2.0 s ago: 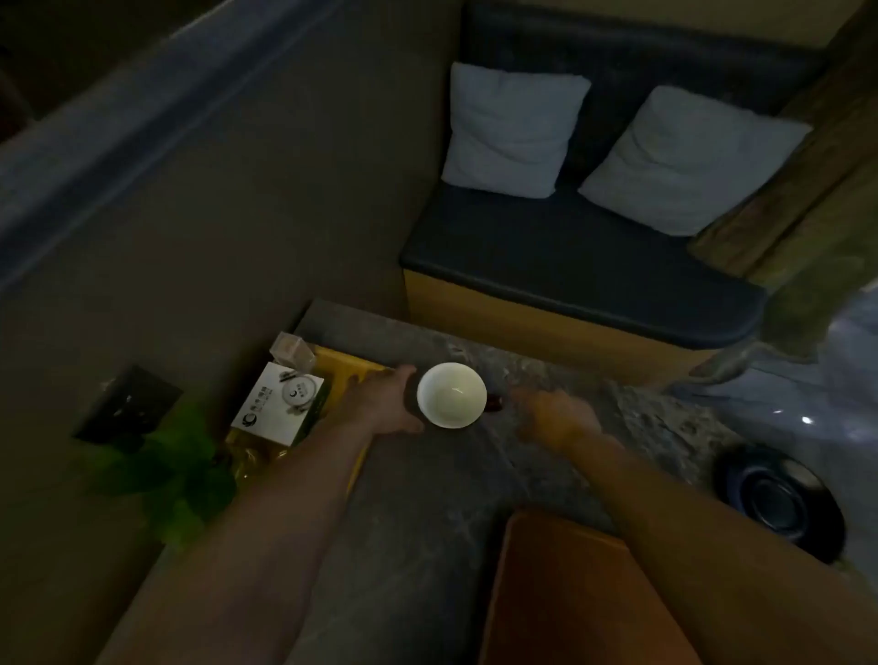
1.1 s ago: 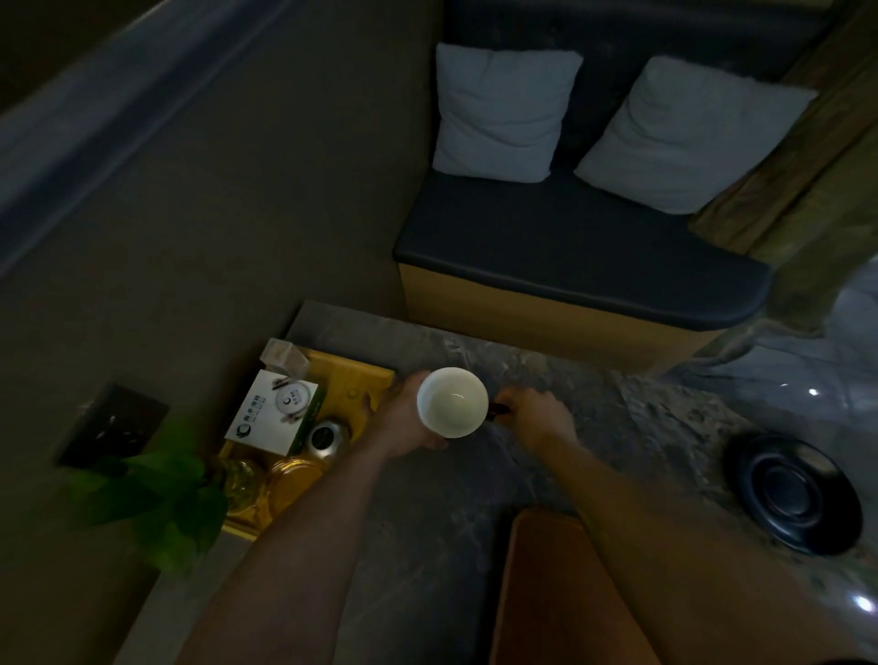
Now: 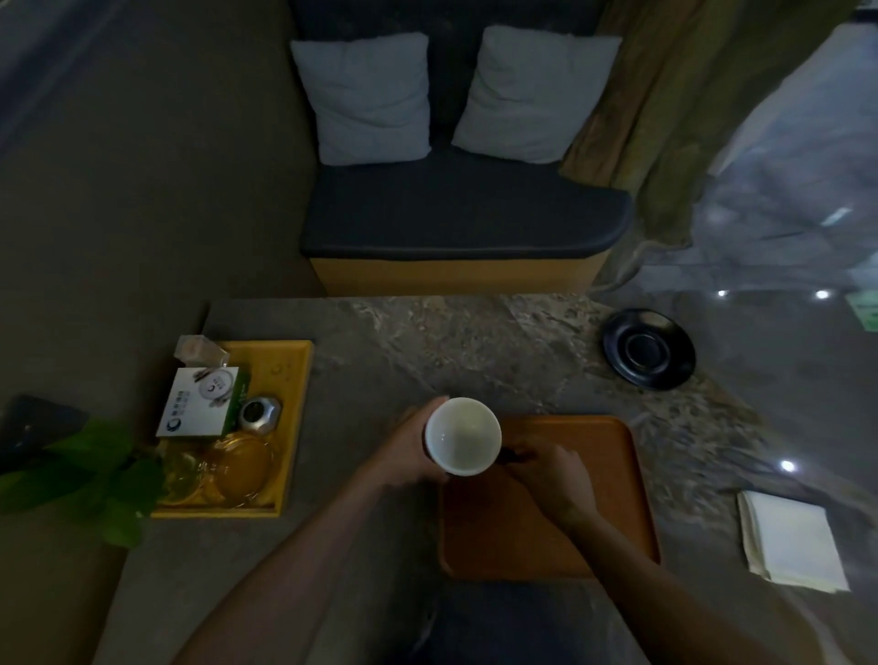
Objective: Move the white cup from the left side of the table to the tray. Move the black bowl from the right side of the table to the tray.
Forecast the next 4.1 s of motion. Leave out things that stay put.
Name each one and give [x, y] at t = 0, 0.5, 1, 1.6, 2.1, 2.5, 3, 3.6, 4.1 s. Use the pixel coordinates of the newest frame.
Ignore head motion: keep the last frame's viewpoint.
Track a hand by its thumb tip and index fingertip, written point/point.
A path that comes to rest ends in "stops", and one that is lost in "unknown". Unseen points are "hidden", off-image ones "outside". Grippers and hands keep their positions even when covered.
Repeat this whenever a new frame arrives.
left hand: [454, 476]/[446, 401] [444, 478]/[452, 399] [448, 478]/[438, 403] [457, 492]/[431, 470] [557, 529]/[540, 511] [619, 497]/[599, 471] [608, 424]/[581, 397] [615, 385]/[592, 320] [627, 389]/[596, 321]
right hand: [505, 463]/[492, 451] [503, 478]/[498, 464] [500, 479]/[497, 460] [525, 486]/[525, 486] [697, 482]/[702, 488] [751, 470]/[741, 475] [733, 425]/[728, 409] [680, 390]/[694, 330] [670, 392]/[688, 326]

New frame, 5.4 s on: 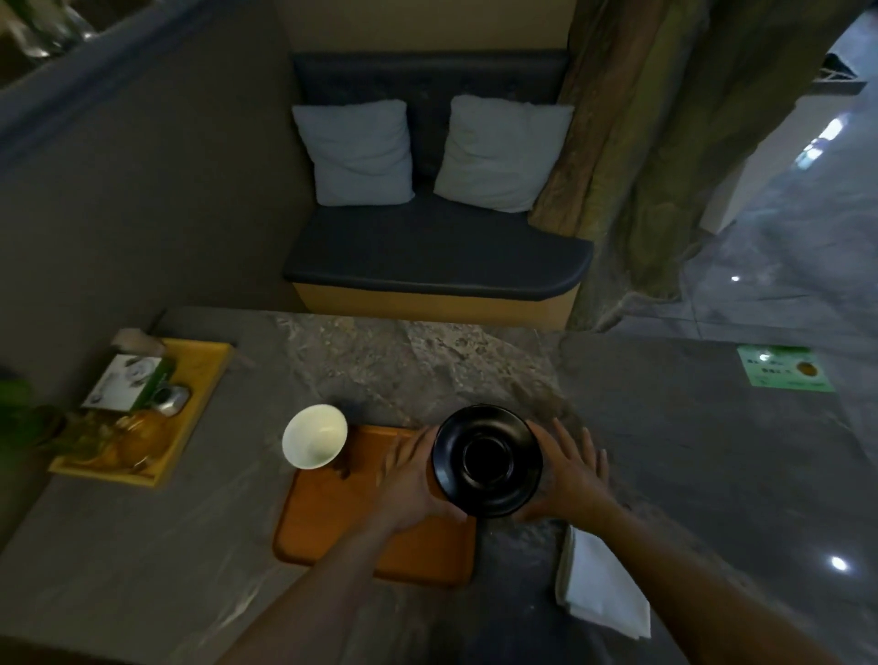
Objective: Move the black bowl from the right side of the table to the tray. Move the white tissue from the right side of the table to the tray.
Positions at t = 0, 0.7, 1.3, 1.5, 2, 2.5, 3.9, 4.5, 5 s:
shallow black bowl: [487, 461] [425, 508] [430, 489] [431, 484] [431, 479] stops
folded white tissue: [602, 584] [602, 584] [602, 584] [602, 584] [602, 584] [602, 584] [604, 579] [600, 593] [544, 568]
left hand: [469, 517]/[442, 425] [409, 562]/[388, 466] [408, 541]/[388, 453] [410, 536]/[388, 451] [408, 523]/[384, 449] [408, 535]/[398, 518] [579, 558]/[580, 517] [572, 561]/[574, 543] [509, 550]/[504, 521]
right hand: [507, 515]/[532, 420] [440, 566]/[475, 469] [442, 535]/[478, 454] [443, 532]/[479, 451] [442, 527]/[484, 450] [486, 543]/[499, 510] [633, 612]/[642, 538] [628, 596]/[642, 569] [580, 569]/[590, 537]

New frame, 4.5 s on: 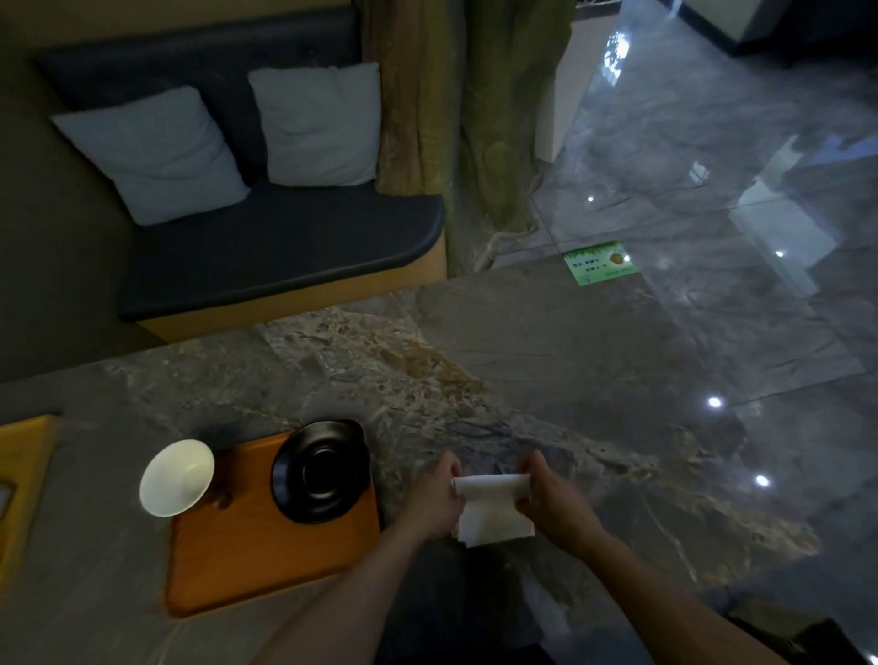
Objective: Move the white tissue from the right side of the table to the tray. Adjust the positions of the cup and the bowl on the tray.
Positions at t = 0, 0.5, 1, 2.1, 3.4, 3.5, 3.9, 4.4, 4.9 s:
folded white tissue: [492, 507] [426, 511] [323, 547] [196, 570] [183, 567] stops
left hand: [462, 491]/[460, 475] [394, 507]/[384, 483] [285, 552]/[275, 515] [190, 574]/[173, 528] [155, 520]/[153, 449] [164, 521]/[166, 440] [181, 520]/[164, 449] [180, 518]/[168, 450] [182, 519]/[170, 457]
right hand: [514, 500]/[519, 473] [456, 496]/[458, 465] [356, 528]/[360, 497] [232, 576]/[253, 514] [212, 508]/[227, 488] [210, 505]/[219, 488] [229, 484]/[234, 473] [240, 470]/[233, 455] [249, 472]/[246, 460]

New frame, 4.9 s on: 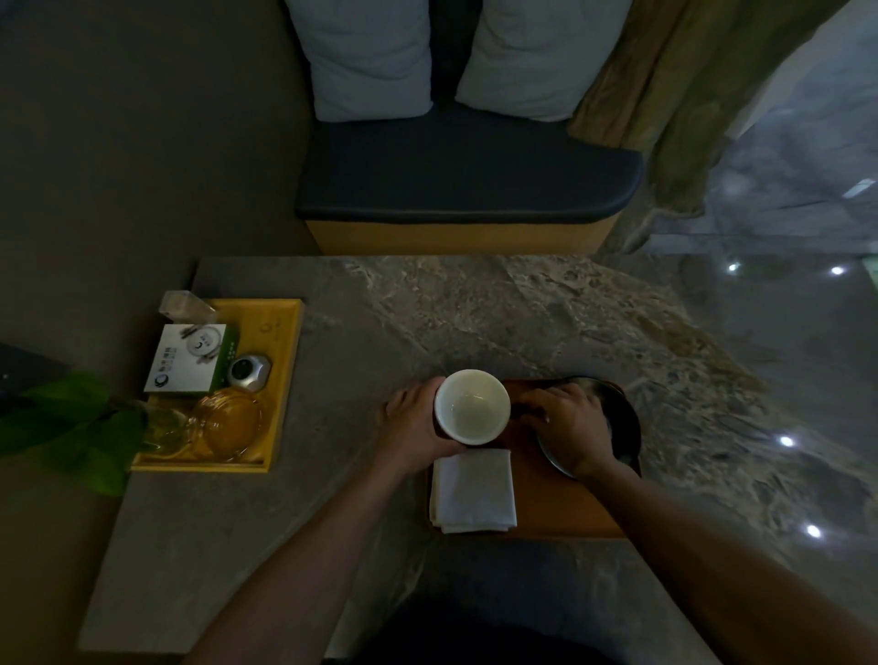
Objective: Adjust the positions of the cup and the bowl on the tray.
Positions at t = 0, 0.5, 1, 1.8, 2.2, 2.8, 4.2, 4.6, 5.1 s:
shallow black bowl: [610, 424] [610, 424] [610, 424] [610, 424] [610, 424] [600, 430] [584, 452] [580, 455] [577, 457]
left hand: [475, 444]/[451, 376] [477, 445]/[451, 377] [469, 452]/[427, 379] [545, 485]/[527, 456] [584, 484]/[537, 422] [584, 475]/[526, 411] [558, 501]/[515, 429] [553, 501]/[514, 429] [548, 499]/[512, 427]
right hand: [525, 412]/[517, 398] [525, 411]/[516, 399] [520, 419]/[533, 382] [642, 487]/[641, 447] [632, 482]/[645, 407] [612, 473]/[630, 394] [613, 496]/[637, 425] [617, 495]/[634, 431] [618, 495]/[632, 433]

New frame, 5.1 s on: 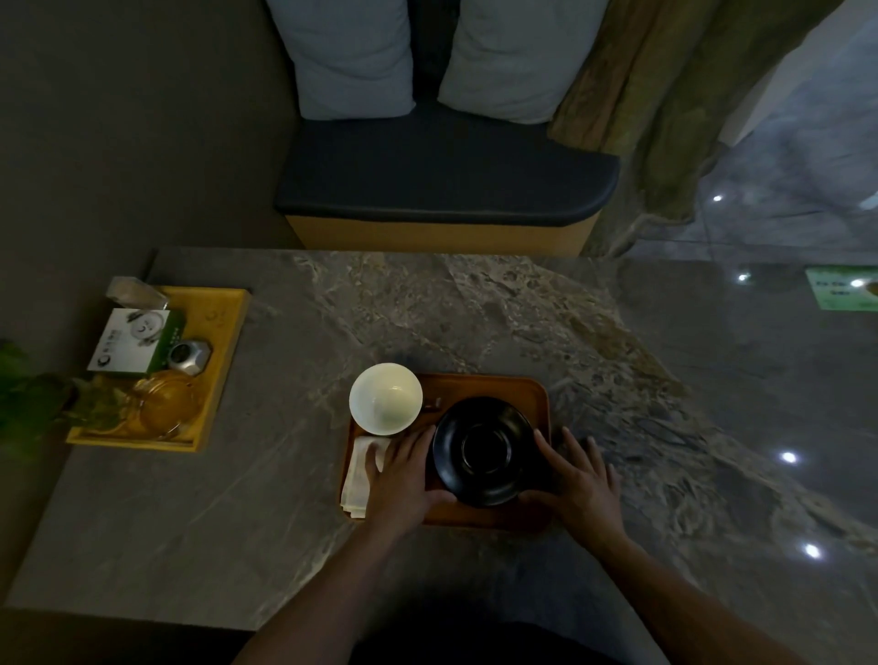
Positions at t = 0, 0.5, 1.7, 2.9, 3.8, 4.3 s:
left hand: [455, 490]/[429, 420] [453, 487]/[429, 418] [383, 515]/[378, 459] [358, 508]/[365, 461] stops
right hand: [522, 490]/[542, 431] [520, 490]/[540, 432] [460, 533]/[473, 485] [408, 511]/[405, 457] [401, 510]/[395, 454] [402, 513]/[394, 456]

